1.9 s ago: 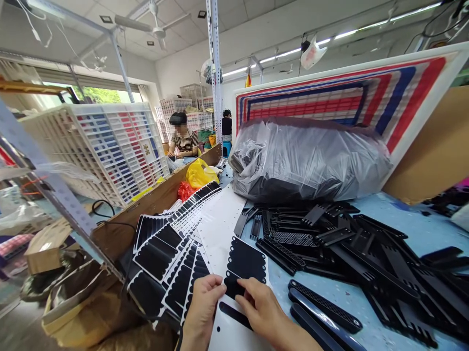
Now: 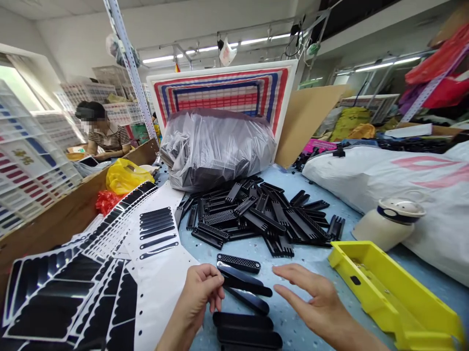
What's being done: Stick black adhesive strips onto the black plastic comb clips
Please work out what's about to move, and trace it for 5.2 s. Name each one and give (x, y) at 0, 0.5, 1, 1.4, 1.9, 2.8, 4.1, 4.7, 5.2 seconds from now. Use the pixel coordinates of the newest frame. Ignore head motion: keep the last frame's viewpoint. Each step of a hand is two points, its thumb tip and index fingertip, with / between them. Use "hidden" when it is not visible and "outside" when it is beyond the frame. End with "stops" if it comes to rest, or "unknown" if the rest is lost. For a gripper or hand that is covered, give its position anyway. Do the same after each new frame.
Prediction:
black adhesive strip: (245, 281) (247, 273) (258, 263) (246, 274) (234, 257) (225, 263) (230, 263) (233, 263) (235, 264)
black plastic comb clip: (238, 263) (238, 263) (238, 263) (238, 263) (237, 267) (232, 275) stops
black plastic comb clip: hidden hidden (243, 279) (239, 295) stops
black plastic comb clip: (249, 301) (249, 301) (249, 301) (240, 307) stops
left hand: (227, 274)/(221, 283) (237, 277)/(233, 286) (219, 259)/(221, 264) (215, 286)/(219, 298) (218, 271)/(224, 272) (217, 277)/(222, 271) (216, 269)/(217, 277) stops
right hand: (277, 282)/(269, 272) (269, 296)/(260, 298) (269, 279)/(265, 281) (260, 291)/(256, 295) (255, 267)/(250, 269) (253, 273)/(252, 280) (248, 277)/(248, 282) (249, 278)/(247, 283) (249, 278)/(244, 278)

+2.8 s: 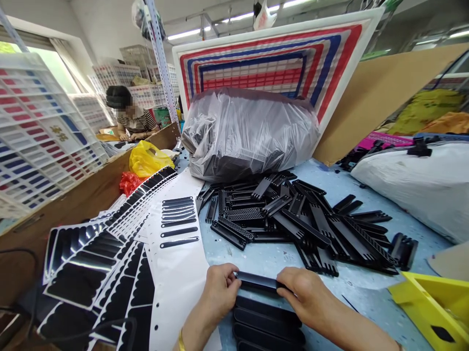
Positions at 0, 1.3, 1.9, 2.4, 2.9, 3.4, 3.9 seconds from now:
black adhesive strip: (258, 281) (257, 284) (258, 286) (258, 285) (260, 284) (269, 298) (265, 299)
black plastic comb clip: (258, 286) (260, 288) (261, 289) (262, 290) (263, 289) (272, 304) (269, 306)
left hand: (238, 282)/(244, 276) (238, 273)/(239, 282) (239, 273)/(238, 282) (240, 272)/(238, 281) (247, 271)/(242, 272) (248, 298)/(247, 281) outside/(243, 282)
right hand: (283, 288)/(280, 295) (277, 291)/(276, 297) (277, 292)/(274, 296) (277, 292)/(270, 291) (268, 275)/(281, 291) (293, 292)/(291, 299) outside/(286, 315)

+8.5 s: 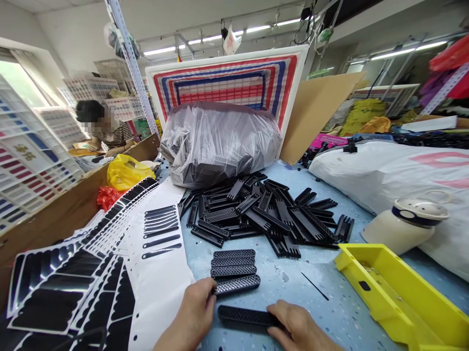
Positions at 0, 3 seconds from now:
white backing sheet with black strips: (163, 267) (163, 326)
black plastic comb clip: (237, 285) (237, 305)
black plastic comb clip: (248, 318) (238, 320)
left hand: (212, 298)/(219, 295) (131, 337)/(146, 320)
right hand: (274, 328)/(264, 320) (183, 321)/(178, 329)

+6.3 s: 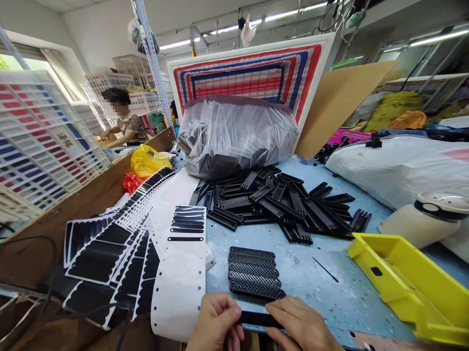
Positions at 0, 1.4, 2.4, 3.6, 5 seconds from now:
black adhesive strip: (258, 319) (249, 298) (247, 299) stops
left hand: (242, 302)/(238, 319) (234, 305)/(236, 289) (234, 304)/(236, 292) (232, 306)/(234, 294) (234, 282)/(232, 293)
right hand: (277, 320)/(263, 314) (274, 299)/(263, 299) (268, 301)/(260, 305) (268, 299)/(259, 301) (268, 304)/(262, 312)

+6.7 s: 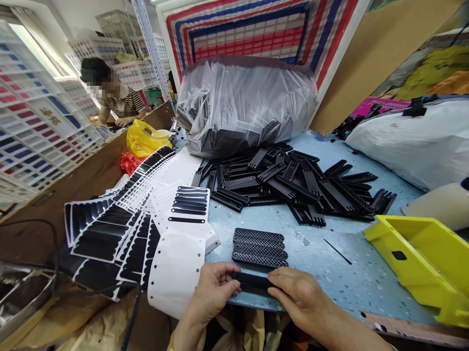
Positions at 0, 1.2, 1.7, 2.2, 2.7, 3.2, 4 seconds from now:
left hand: (238, 286)/(242, 273) (239, 265)/(241, 272) (245, 268)/(242, 273) (241, 264)/(240, 270) (242, 268)/(240, 273) stops
right hand: (275, 285)/(267, 292) (273, 285)/(268, 296) (273, 286)/(269, 298) (273, 286)/(268, 297) (272, 288)/(261, 286) stops

